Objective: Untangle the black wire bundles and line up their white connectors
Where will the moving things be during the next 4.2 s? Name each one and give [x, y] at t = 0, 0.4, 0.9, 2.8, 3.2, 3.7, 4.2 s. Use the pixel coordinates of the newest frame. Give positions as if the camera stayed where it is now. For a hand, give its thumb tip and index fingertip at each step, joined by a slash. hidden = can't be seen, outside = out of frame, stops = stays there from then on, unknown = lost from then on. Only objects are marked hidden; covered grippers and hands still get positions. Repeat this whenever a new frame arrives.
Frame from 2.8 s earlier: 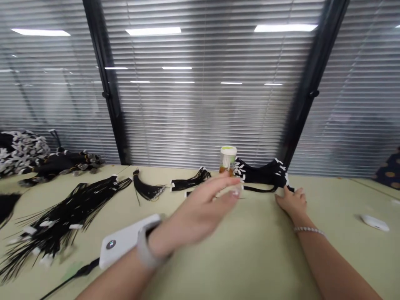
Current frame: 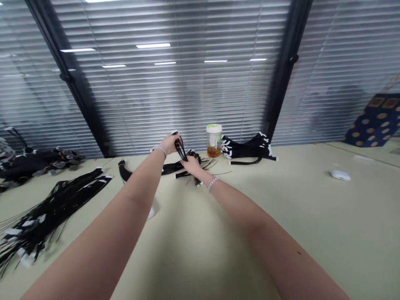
left hand: [180, 134]/[183, 137] [177, 148]/[177, 149] [176, 145]/[176, 147] [168, 140]/[170, 146] [166, 139]/[168, 147] [176, 144]/[175, 147] [176, 145]/[174, 147]
right hand: [179, 163]/[181, 162] [189, 168]/[191, 164] [190, 159]/[195, 156] [189, 155]/[188, 147] [188, 154]/[188, 147] [190, 154]/[192, 153] [190, 155]/[192, 153]

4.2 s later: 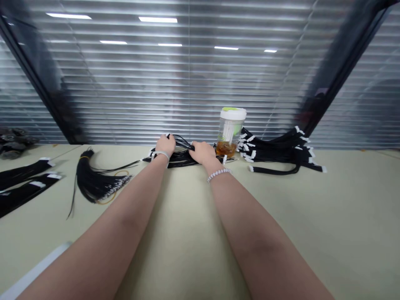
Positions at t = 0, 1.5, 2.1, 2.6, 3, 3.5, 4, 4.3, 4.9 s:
black wire bundle with white connectors: [185, 144] [184, 145] [185, 144] [187, 135] [182, 141] outside outside outside outside
right hand: [190, 152]/[192, 149] [190, 152]/[192, 149] [189, 152]/[192, 149] [192, 144]/[194, 139] [194, 154]/[196, 147] [292, 238]/[268, 221] [286, 255]/[285, 253] outside/[276, 267] outside

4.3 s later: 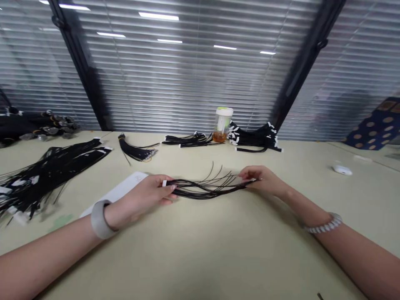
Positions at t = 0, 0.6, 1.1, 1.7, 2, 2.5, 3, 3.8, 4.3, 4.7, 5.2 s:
black wire bundle with white connectors: [207, 188] [207, 181] [212, 180] [207, 177] [211, 178] [213, 174] [230, 185] [208, 195] [224, 192] [240, 190] [238, 197]
left hand: [181, 184]/[177, 186] [167, 173]/[165, 175] [168, 170]/[162, 176] [177, 176]/[170, 183] [181, 182]/[171, 190] [172, 171]/[167, 175] [178, 175]/[176, 177] unknown
right hand: [242, 186]/[239, 180] [249, 182]/[250, 185] [259, 183]/[259, 178] [245, 180]/[241, 174] [245, 177]/[240, 169] [275, 173]/[277, 175] [317, 176]/[324, 164] [254, 176]/[249, 177] [264, 158]/[265, 158] [284, 153]/[281, 154] [276, 166]/[274, 169]

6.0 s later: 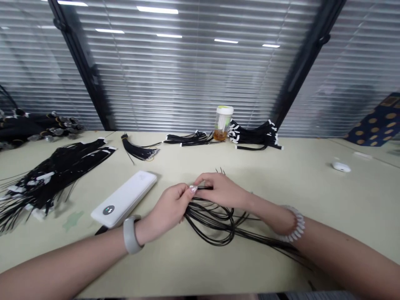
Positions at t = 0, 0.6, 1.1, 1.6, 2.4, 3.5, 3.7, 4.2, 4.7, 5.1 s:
black wire bundle with white connectors: [216, 220] [215, 214] [216, 220] [227, 238] [225, 228] [222, 221] [222, 222] [223, 230] stops
left hand: [197, 187]/[189, 203] [192, 182]/[188, 200] [192, 185]/[188, 203] [217, 208]/[208, 207] [196, 186]/[193, 203] [196, 186]/[194, 204] [199, 187]/[196, 205] stops
right hand: [199, 192]/[195, 189] [211, 188]/[223, 187] [210, 208]/[222, 221] [208, 214]/[208, 220] [212, 210]/[221, 220] [250, 156]/[243, 151] [234, 168]/[226, 159] [219, 192]/[222, 201] [221, 193]/[219, 201] [221, 195]/[221, 204]

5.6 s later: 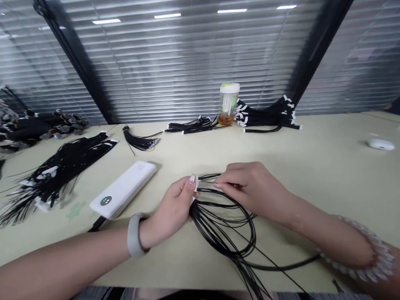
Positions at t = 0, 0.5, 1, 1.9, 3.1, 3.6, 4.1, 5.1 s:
black wire bundle with white connectors: [224, 223] [227, 233] [227, 236] [220, 210] [225, 217] [226, 219] [228, 222] [228, 226]
left hand: [197, 178]/[194, 197] [202, 184]/[197, 202] [203, 185]/[199, 205] [195, 173]/[194, 191] [200, 177]/[195, 195] [200, 179]/[196, 197] [201, 180]/[197, 199] [204, 182]/[197, 200]
right hand: [222, 184]/[222, 193] [215, 187]/[221, 195] [223, 187]/[221, 195] [220, 201]/[239, 212] [244, 154]/[235, 150] [224, 168]/[225, 173] [223, 182]/[239, 194] [217, 185]/[222, 190]

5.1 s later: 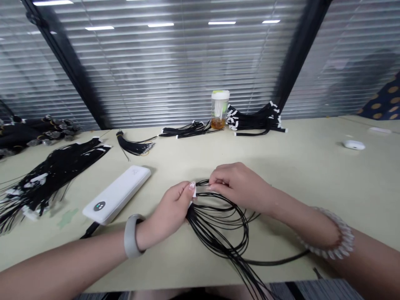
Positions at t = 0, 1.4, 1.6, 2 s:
black wire bundle with white connectors: [220, 224] [212, 211] [212, 207] [209, 203]
left hand: [197, 183]/[191, 201] [186, 176]/[187, 193] [184, 175]/[186, 191] [182, 173]/[184, 188]
right hand: [209, 185]/[215, 191] [220, 204]/[236, 215] [226, 198]/[241, 209] [226, 195]/[238, 208]

